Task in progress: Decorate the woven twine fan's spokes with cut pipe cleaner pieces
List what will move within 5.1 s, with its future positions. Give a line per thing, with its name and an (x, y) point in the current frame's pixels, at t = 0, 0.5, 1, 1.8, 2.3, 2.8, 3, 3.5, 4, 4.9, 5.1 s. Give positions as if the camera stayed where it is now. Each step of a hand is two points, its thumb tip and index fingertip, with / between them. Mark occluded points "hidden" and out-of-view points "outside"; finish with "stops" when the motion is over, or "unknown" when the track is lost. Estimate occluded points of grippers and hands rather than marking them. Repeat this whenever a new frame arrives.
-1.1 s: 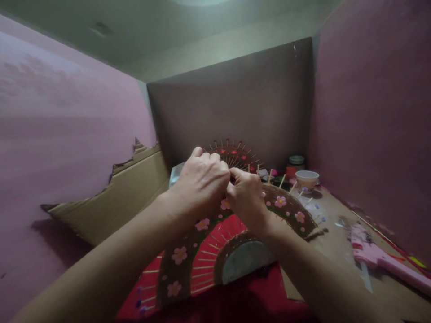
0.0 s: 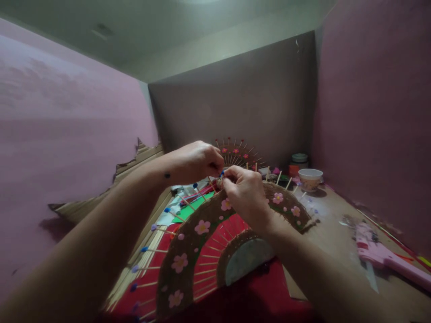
yellow and red scissors: hidden hidden hidden (171, 244) (171, 244) (172, 229) (158, 209) (142, 181) (174, 220) (190, 208) (190, 208)
blue pipe cleaner piece: (222, 174) (221, 172) (219, 173) (214, 171) (215, 170) (210, 177) (210, 177) (209, 179) stops
right hand: (226, 179)/(219, 182) (225, 178)/(218, 181) (224, 179)/(217, 182) (220, 171)/(216, 178) (228, 173)/(225, 181) (221, 178)/(219, 186) (221, 179)/(219, 186) (221, 183)/(218, 188) (221, 183)/(218, 186) (219, 183)/(216, 188) (219, 184)/(216, 190)

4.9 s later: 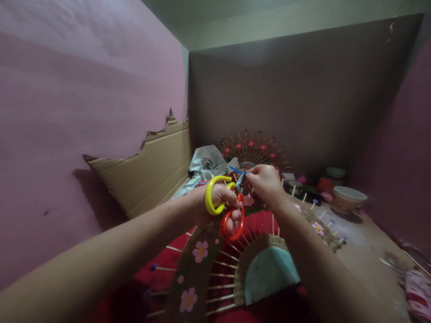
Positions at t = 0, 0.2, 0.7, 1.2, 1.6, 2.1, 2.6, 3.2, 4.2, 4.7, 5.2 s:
woven twine fan with pink flowers: (257, 225) (258, 226) (257, 225) (255, 221) (256, 223) (252, 225) (261, 223) (256, 223) (258, 217) (259, 211) (266, 214)
yellow and red scissors: (232, 197) (231, 198) (230, 194) (193, 168) (196, 196) (210, 198) stops
left hand: (239, 206)/(241, 216) (239, 207)/(243, 226) (245, 194)/(236, 203) (207, 175)/(188, 189) (201, 204)/(197, 202) (209, 195)/(213, 193) (239, 184)/(241, 182) (246, 169)/(243, 173) (255, 175)/(245, 177) (267, 165)/(255, 167) (297, 184)/(284, 195)
right hand: (251, 177)/(245, 181) (250, 178)/(244, 183) (249, 178)/(244, 180) (247, 177)/(245, 183) (247, 179)/(245, 184) (241, 179)/(243, 184) (243, 178)/(247, 179) (247, 170)/(247, 178) (273, 178)/(267, 177) (283, 172)/(277, 172) (290, 175)/(284, 174)

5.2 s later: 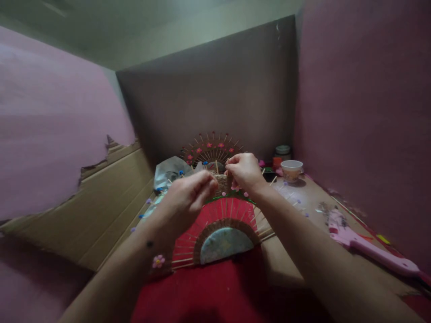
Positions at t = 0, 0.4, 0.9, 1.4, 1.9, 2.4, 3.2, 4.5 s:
woven twine fan with pink flowers: (223, 210) (221, 211) (213, 199) (214, 220) (213, 230) stops
blue pipe cleaner piece: hidden hidden hidden hidden outside (233, 313) (239, 276) (246, 277)
left hand: (216, 182)/(213, 194) (189, 210)/(177, 193) (159, 196)/(162, 198) (167, 238)/(172, 232) outside/(163, 316) (236, 318)/(241, 309) (230, 277)/(237, 281) (243, 283)/(249, 279)
right hand: (229, 170)/(224, 171) (227, 169)/(226, 170) (227, 160)/(227, 161) (244, 271)/(242, 252) (250, 272)/(254, 267) (257, 271)/(262, 266) (248, 273)/(247, 271) (247, 281)/(245, 284)

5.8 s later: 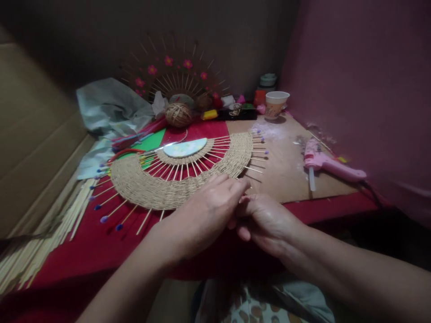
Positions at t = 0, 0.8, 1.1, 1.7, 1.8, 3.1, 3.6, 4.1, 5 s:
blue pipe cleaner piece: hidden (229, 201) (227, 194) (228, 191) (229, 190) (231, 198) hidden hidden (240, 202)
left hand: (240, 198)/(251, 197) (228, 220)/(230, 210) (227, 222)/(228, 214) (228, 218)/(230, 207) (227, 220)/(229, 207) (223, 209)/(227, 200) (230, 210)/(232, 201) (231, 205)/(234, 201) (235, 208)/(235, 203)
right hand: (229, 212)/(230, 211) (225, 213)/(230, 213) (227, 207)/(226, 207) (228, 206)/(224, 206) (228, 206)/(225, 205) (237, 195)/(236, 196) (240, 210)/(236, 214) (242, 205)/(237, 206) (244, 207)/(242, 217)

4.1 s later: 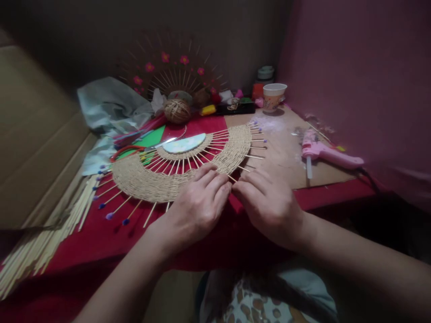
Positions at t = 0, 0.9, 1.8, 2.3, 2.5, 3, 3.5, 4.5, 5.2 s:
yellow and red scissors: (140, 151) (140, 151) (140, 151) (140, 151) (140, 151) (140, 151) (140, 151) (141, 152) (80, 109)
blue pipe cleaner piece: hidden (236, 190) (237, 191) (237, 192) (236, 193) (234, 194) (230, 198) stops
left hand: (228, 193)/(231, 190) (232, 195)/(232, 191) (234, 193)/(236, 191) (234, 198)/(233, 198) (233, 197)/(232, 198) (234, 199)/(234, 199) (227, 200)/(234, 201) (132, 152)/(133, 153) (94, 118)/(89, 114)
right hand: (238, 191)/(234, 194) (240, 194)/(239, 204) (242, 190)/(240, 195) (233, 189)/(243, 190) (233, 190)/(241, 188) (233, 190)/(240, 189) (228, 193)/(238, 193) (231, 194)/(237, 197) (231, 192)/(234, 197)

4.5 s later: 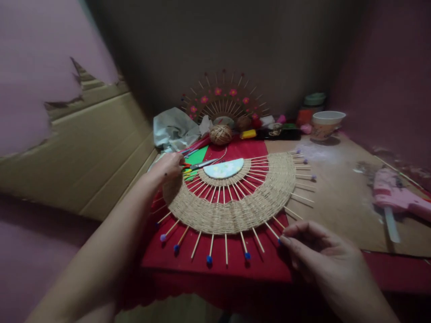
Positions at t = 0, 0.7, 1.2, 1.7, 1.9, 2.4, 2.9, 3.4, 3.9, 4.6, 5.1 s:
yellow and red scissors: (189, 168) (157, 133) (178, 177) (221, 265) outside outside outside outside (261, 322) (194, 264) (198, 161)
blue pipe cleaner piece: (280, 240) (280, 241) (287, 235) (287, 237) (284, 241) (284, 244) (283, 243) (283, 244) hidden hidden (299, 238)
left hand: (182, 168)/(183, 169) (163, 140)/(161, 137) unknown
right hand: (280, 235)/(284, 238) (279, 232)/(281, 238) (284, 230)/(284, 226) (286, 233)/(287, 229) (287, 234)/(286, 232) (298, 244)/(287, 245) (295, 242)/(286, 243) (296, 243)/(287, 248) (296, 243)/(289, 251) (302, 247)/(293, 250) (304, 242)/(289, 233)

